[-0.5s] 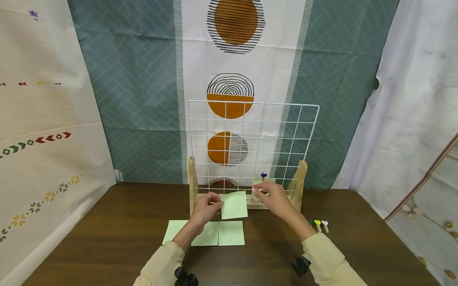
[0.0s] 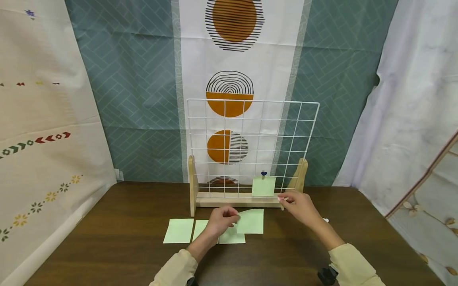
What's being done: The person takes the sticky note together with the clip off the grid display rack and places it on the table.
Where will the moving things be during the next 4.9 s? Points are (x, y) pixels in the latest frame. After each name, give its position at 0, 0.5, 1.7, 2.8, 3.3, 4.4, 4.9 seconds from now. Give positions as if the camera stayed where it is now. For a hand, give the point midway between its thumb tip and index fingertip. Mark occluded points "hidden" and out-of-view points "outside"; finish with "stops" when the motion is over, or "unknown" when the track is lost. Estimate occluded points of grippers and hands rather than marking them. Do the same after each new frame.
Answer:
light green sticky note: (250, 222) (261, 226) (259, 229) (260, 232) stops
pink heart wooden clip: (281, 202) (306, 208) (333, 223) stops
left hand: (237, 218) (247, 222) (244, 224) (237, 216) (242, 202) (251, 186) (253, 186)
right hand: (277, 198) (303, 205) (331, 220) (318, 207) (288, 190) (261, 171) (260, 173)

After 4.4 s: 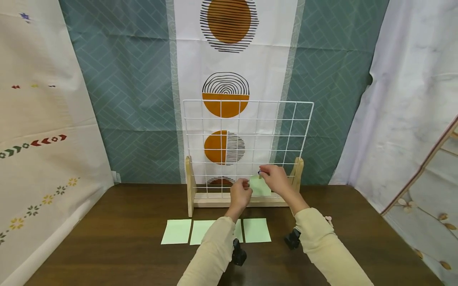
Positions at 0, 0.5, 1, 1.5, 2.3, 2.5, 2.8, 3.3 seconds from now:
light green sticky note: (260, 187) (261, 187) (261, 187) (261, 188) (260, 194) (263, 196) (271, 212) (281, 226)
blue heart wooden clip: (260, 174) (260, 174) (260, 175) (260, 172) (269, 171) (276, 173) (289, 179) (312, 195)
left hand: (248, 186) (250, 186) (249, 185) (250, 186) (248, 192) (250, 198) (257, 212) (270, 225)
right hand: (258, 170) (256, 172) (257, 173) (256, 170) (265, 171) (272, 172) (286, 178) (308, 194)

